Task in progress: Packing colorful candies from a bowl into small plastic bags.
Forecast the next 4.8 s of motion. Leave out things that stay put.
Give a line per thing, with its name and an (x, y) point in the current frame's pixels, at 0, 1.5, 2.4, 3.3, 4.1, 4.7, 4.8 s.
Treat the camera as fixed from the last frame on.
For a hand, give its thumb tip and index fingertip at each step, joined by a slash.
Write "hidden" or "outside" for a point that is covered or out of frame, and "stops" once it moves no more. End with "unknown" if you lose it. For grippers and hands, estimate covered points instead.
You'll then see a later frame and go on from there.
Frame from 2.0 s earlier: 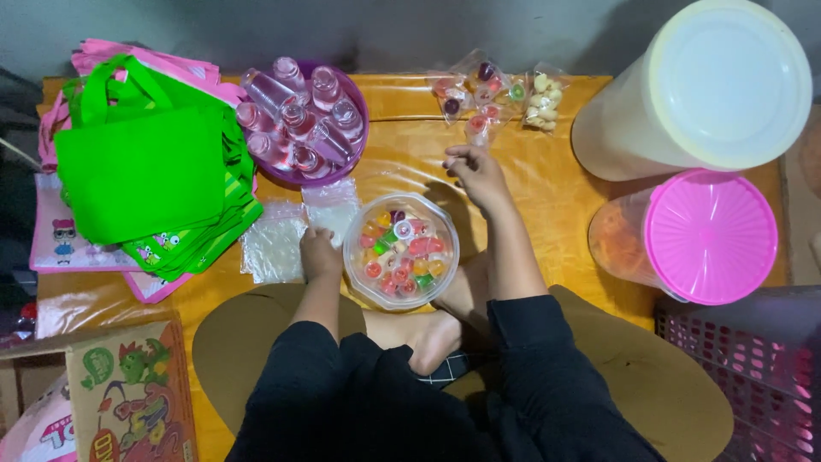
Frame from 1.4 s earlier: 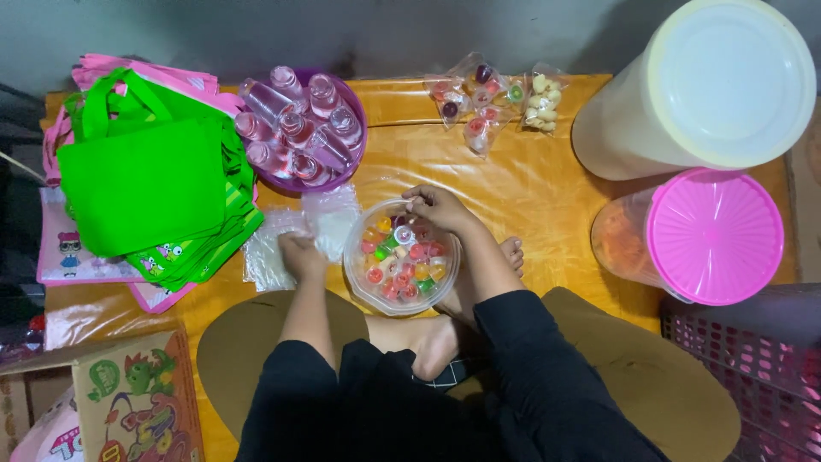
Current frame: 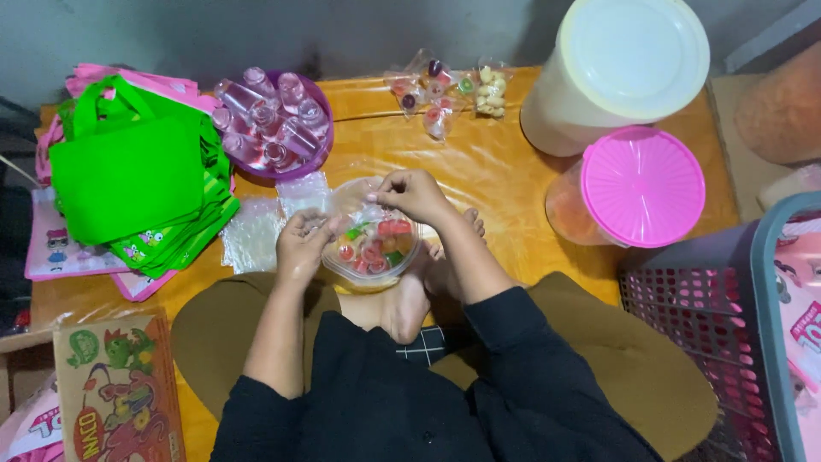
small clear plastic bag: (351, 212) (289, 254) (313, 245) (308, 240) (311, 243) (290, 236) (291, 238)
green jelly candy: (395, 258) (395, 258) (395, 258) (395, 258) (395, 258) (378, 241) (374, 238)
red jelly candy: hidden hidden hidden hidden (351, 228) (308, 244) (300, 247)
left hand: (332, 222)/(317, 214) (307, 260)/(294, 225) (323, 261)/(315, 223) (323, 253)/(312, 221) (326, 258)/(315, 224) (311, 241)/(295, 214) (303, 237)/(285, 208)
right hand: (375, 203)/(379, 201) (327, 206)/(322, 211) (352, 225)/(350, 222) (364, 263)/(354, 255) (351, 237)/(351, 229) (376, 283)/(381, 278) (380, 285)/(384, 278)

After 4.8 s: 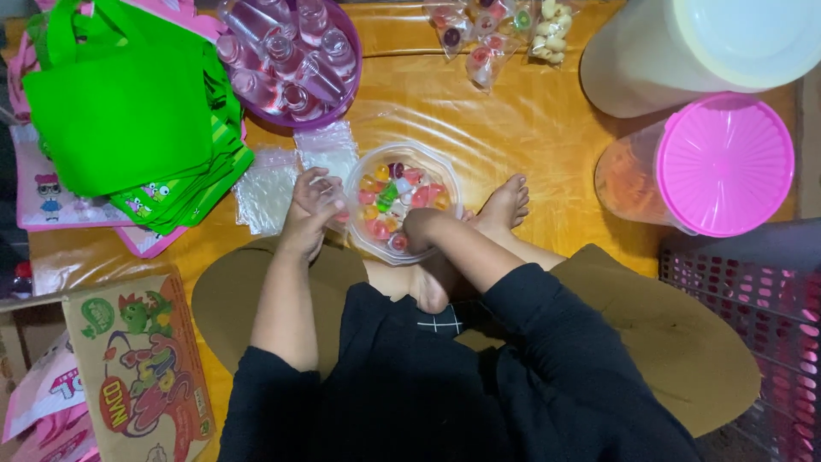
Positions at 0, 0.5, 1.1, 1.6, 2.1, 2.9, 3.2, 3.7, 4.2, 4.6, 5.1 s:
small clear plastic bag: (330, 205) (348, 215) (350, 218) (361, 230) (376, 238) (370, 202) (370, 203) (374, 208) (374, 207) (371, 209) (363, 202)
green jelly candy: (410, 207) (400, 184) (347, 213) (363, 233) (378, 244) (376, 208) (375, 210) (384, 213) hidden hidden hidden
red jelly candy: (340, 216) (348, 227) (358, 241) (365, 253) (371, 264) (383, 226) (383, 227) hidden hidden hidden hidden
orange jelly candy: hidden hidden hidden hidden (361, 228) (359, 205) (360, 203) (369, 209) (370, 206) (366, 209) (356, 204)
left hand: (344, 204)/(322, 171) (366, 229)/(353, 179) (363, 226)/(354, 187) (346, 227)/(357, 185) (366, 251)/(373, 212) (349, 196)/(348, 191) (336, 190)/(335, 187) (352, 199)/(347, 191) (352, 198)/(349, 189) (351, 197)/(350, 193) (336, 191)/(338, 190)
right hand: (416, 250)/(419, 243) (392, 191)/(392, 172) (408, 219)/(399, 209) (415, 220)/(416, 217) (366, 209)/(361, 203) (379, 182)/(376, 167) (382, 184)/(376, 146) (375, 196)/(377, 188) (369, 187)/(372, 182) (365, 195)/(367, 191) (385, 192)/(395, 185)

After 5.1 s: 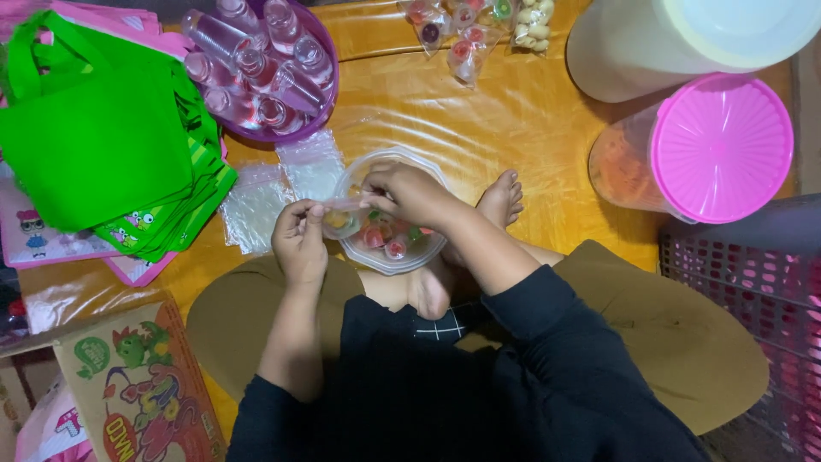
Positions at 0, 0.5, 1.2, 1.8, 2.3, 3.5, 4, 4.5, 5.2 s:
small clear plastic bag: (344, 217) (440, 48) stops
small clear plastic bag: hidden hidden (307, 173) (307, 173) (311, 174) (323, 189) (353, 205) (349, 196) (343, 269)
left hand: (317, 207)/(318, 206) (297, 196)/(289, 185) (306, 201)/(308, 201) (313, 183)/(292, 187) (312, 193)/(309, 193) (316, 214)/(315, 189) (323, 210)/(309, 200) (327, 208)/(313, 199) (363, 258)/(359, 260)
right hand: (365, 206)/(375, 198) (500, 69)/(516, 48) (441, 116)/(437, 103) (434, 125)/(428, 111) (427, 130)/(422, 114) (373, 200)/(362, 137) (371, 194)/(368, 181) (368, 183)/(368, 151) (365, 261)/(362, 255)

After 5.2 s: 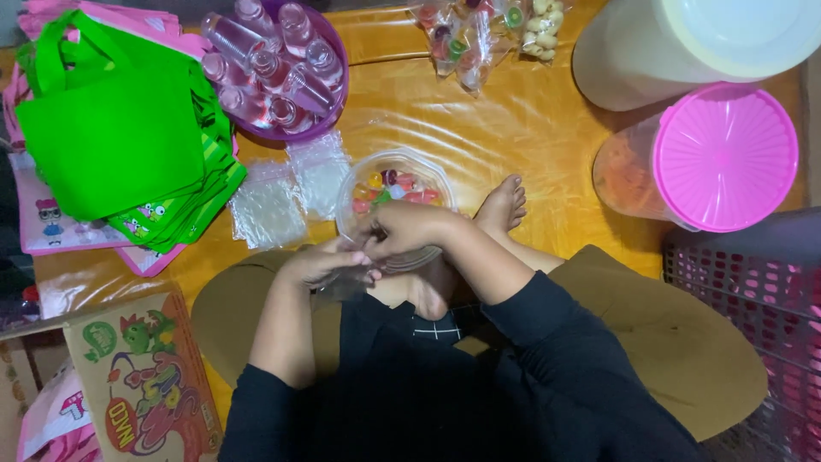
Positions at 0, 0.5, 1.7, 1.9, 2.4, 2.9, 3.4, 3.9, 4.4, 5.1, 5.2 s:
small clear plastic bag: (346, 267) (318, 224) (327, 215) (326, 215) (346, 221) (343, 225) (339, 224) (350, 222) (334, 223) (360, 223) (358, 225)
green jelly candy: (423, 237) (423, 237) (423, 237) (423, 237) (423, 237) (423, 237) (423, 237) (423, 237) (396, 224) (360, 207) (355, 227)
red jelly candy: hidden hidden hidden (377, 251) (348, 223) (348, 233) (348, 243) (345, 243) (342, 243) hidden hidden
left hand: (367, 256)/(363, 259) (342, 229)/(312, 181) (351, 216)/(330, 190) (352, 218)/(331, 191) (365, 236)/(353, 203) (368, 239)/(352, 203) (354, 223)/(338, 190) (372, 240)/(358, 200) (349, 222)/(335, 195) (381, 238)/(365, 203) (377, 236)/(359, 205)
right hand: (369, 260)/(366, 254) (393, 204)/(384, 198) (380, 256)/(369, 253) (392, 258)/(377, 259) (377, 185)/(368, 176) (417, 197)/(416, 193) (408, 255)/(404, 239) (377, 194)/(378, 182) (423, 225)/(426, 226) (370, 200)/(362, 192) (366, 208)/(360, 207)

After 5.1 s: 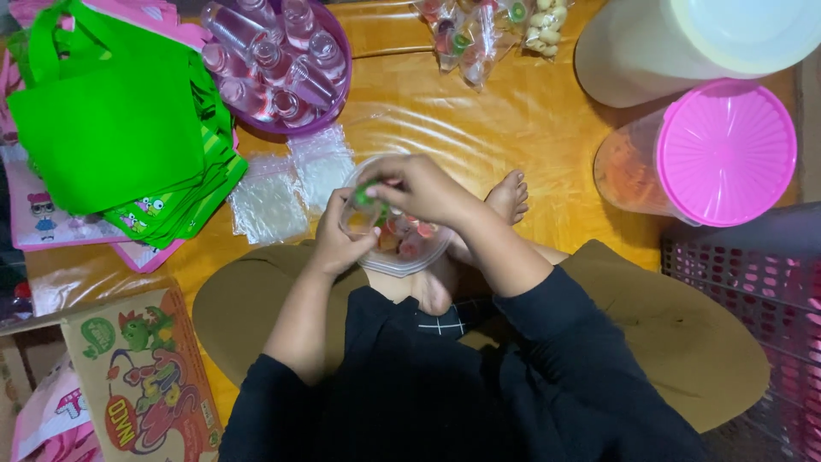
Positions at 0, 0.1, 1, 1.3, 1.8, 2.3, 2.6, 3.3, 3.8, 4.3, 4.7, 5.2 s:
small clear plastic bag: (361, 217) (360, 219) (351, 199) (362, 214) (355, 203) (406, 95) (426, 47) stops
small clear plastic bag: hidden hidden hidden hidden hidden (319, 159) (319, 159) (301, 162) (350, 169) (338, 175) (332, 175) (371, 145)
small clear plastic bag: hidden hidden hidden hidden hidden hidden hidden hidden hidden hidden (328, 158) (327, 181)
green jelly candy: (363, 199) (358, 219) (357, 196) (357, 199) (358, 203) (406, 84) (423, 33) stops
red jelly candy: hidden hidden hidden hidden hidden (415, 115) (431, 53) stops
left hand: (382, 232)/(365, 197) (378, 230)/(359, 199) (326, 200)/(326, 200) (345, 203)/(347, 202) (329, 201)/(333, 201) (305, 187)/(295, 169) (328, 189)/(316, 175) (275, 175)/(281, 166) (328, 189)/(336, 180) (337, 200)/(338, 195) (320, 194)/(317, 185) (314, 205)/(302, 176)
right hand: (372, 193)/(364, 185) (368, 201)/(361, 200) (375, 183)/(371, 156) (356, 207)/(359, 198) (368, 193)/(378, 190) (455, 83)/(453, 68) (528, 73)/(527, 61) (438, 117)/(434, 105) (371, 186)/(365, 173) (351, 215)/(351, 212) (351, 217)/(355, 213) (398, 149)/(399, 150)

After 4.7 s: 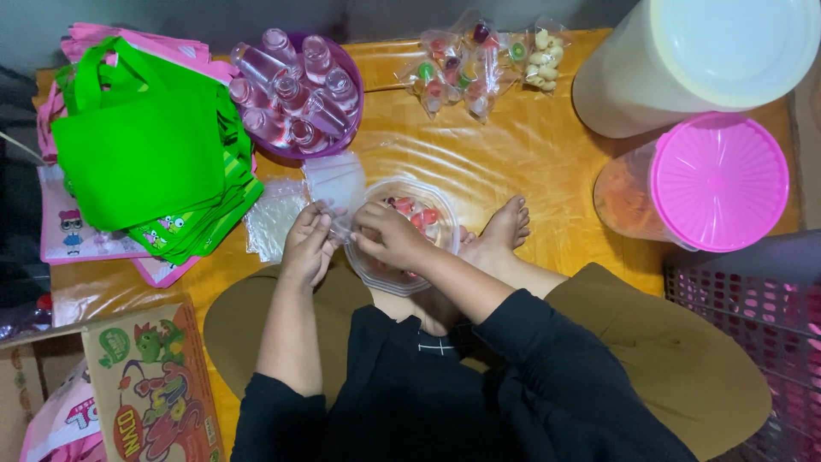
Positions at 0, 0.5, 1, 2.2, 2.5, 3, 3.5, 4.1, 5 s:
small clear plastic bag: (336, 199) (374, 170) (369, 198) (368, 217) (348, 238) (348, 275) (334, 249) (356, 242) (351, 233)
small clear plastic bag: (333, 182) (332, 204) (315, 210) (326, 184) stops
left hand: (325, 216)/(323, 207) (320, 226)/(308, 198) (298, 218)/(294, 201) (344, 216)/(336, 223) (344, 225)/(341, 224) (371, 280)/(380, 263) (349, 243)/(355, 204) (370, 245)/(367, 218) (374, 250)/(356, 210)
right hand: (354, 238)/(358, 234) (400, 174)/(402, 175) (390, 190)/(386, 193) (385, 204)/(383, 200) (381, 231)/(375, 227) (381, 270)/(377, 280) (402, 249)/(405, 265) (381, 204)/(369, 181) (367, 215)/(358, 213)

